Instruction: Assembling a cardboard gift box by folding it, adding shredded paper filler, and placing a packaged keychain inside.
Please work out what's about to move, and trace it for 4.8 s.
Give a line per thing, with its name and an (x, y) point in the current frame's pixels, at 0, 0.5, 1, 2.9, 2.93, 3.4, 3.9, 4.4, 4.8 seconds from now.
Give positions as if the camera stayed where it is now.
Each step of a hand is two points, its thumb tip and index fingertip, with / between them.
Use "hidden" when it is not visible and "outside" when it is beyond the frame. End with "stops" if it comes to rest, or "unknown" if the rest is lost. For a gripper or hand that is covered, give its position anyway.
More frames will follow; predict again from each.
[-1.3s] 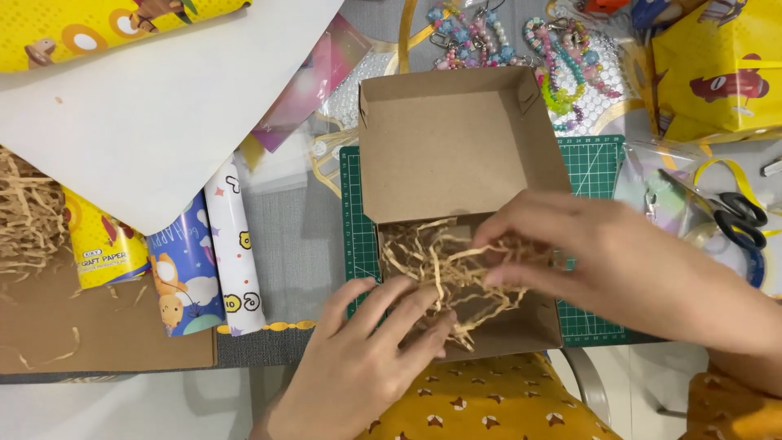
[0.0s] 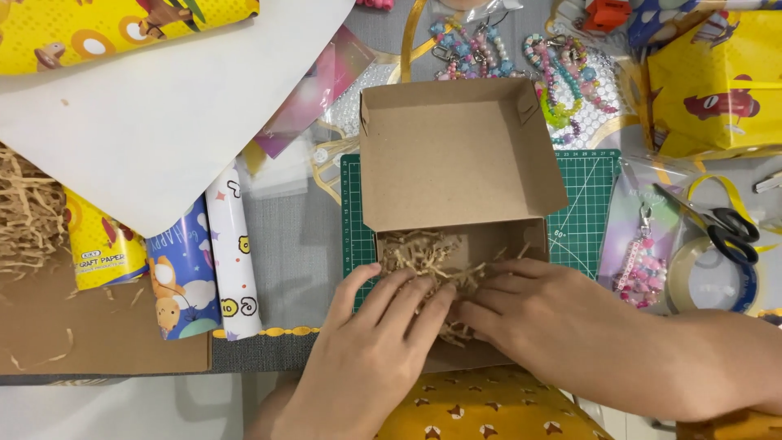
bunch of shredded paper filler: (437, 271) (440, 274) (441, 276) (466, 326) stops
packaged pink bead keychain: (641, 244) (641, 244) (641, 244) (641, 244) (641, 244) (697, 231) (522, 296) (488, 275) (482, 292)
left hand: (425, 309)/(443, 293) (427, 303)/(437, 297) (420, 323)/(422, 312) (404, 345)/(405, 325) (415, 349)/(414, 320) (524, 382)/(513, 301) (501, 379)/(498, 274) (450, 326)/(458, 259) (448, 327)/(458, 296)
right hand: (489, 322)/(473, 310) (502, 278)/(492, 273) (498, 295)/(480, 280) (647, 164)/(637, 119) (650, 156)/(636, 116) outside unknown

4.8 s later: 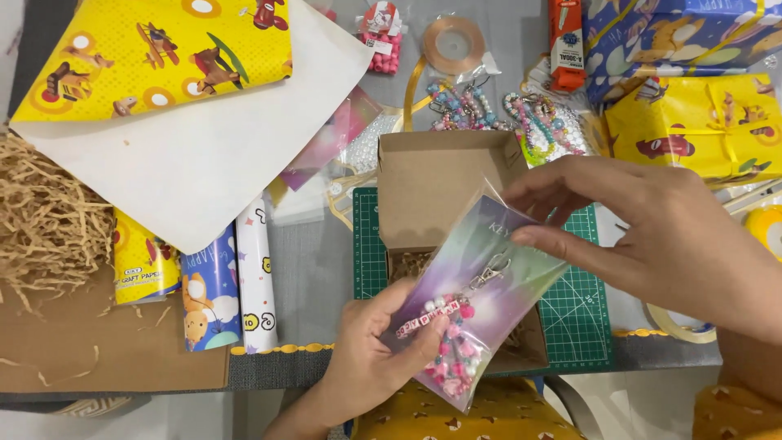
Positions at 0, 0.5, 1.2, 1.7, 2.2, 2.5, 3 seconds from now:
brown cardboard gift box: (458, 247) (458, 247) (458, 247) (458, 247) (458, 247) (464, 244) (494, 308)
packaged pink bead keychain: (474, 297) (468, 288) (468, 298) (454, 295) (457, 279) (457, 279) hidden
left hand: (447, 324)/(454, 301) (421, 291)/(423, 258) (404, 280)/(426, 277) (438, 327)/(425, 308) (406, 304)/(380, 274) (420, 252)/(364, 194) (381, 299)/(412, 276)
right hand: (524, 249)/(514, 196) (543, 294)/(534, 260) (507, 306)/(509, 291) (509, 300)/(498, 306) (507, 342)/(494, 325) (559, 220)/(579, 166) (569, 307)/(562, 281)

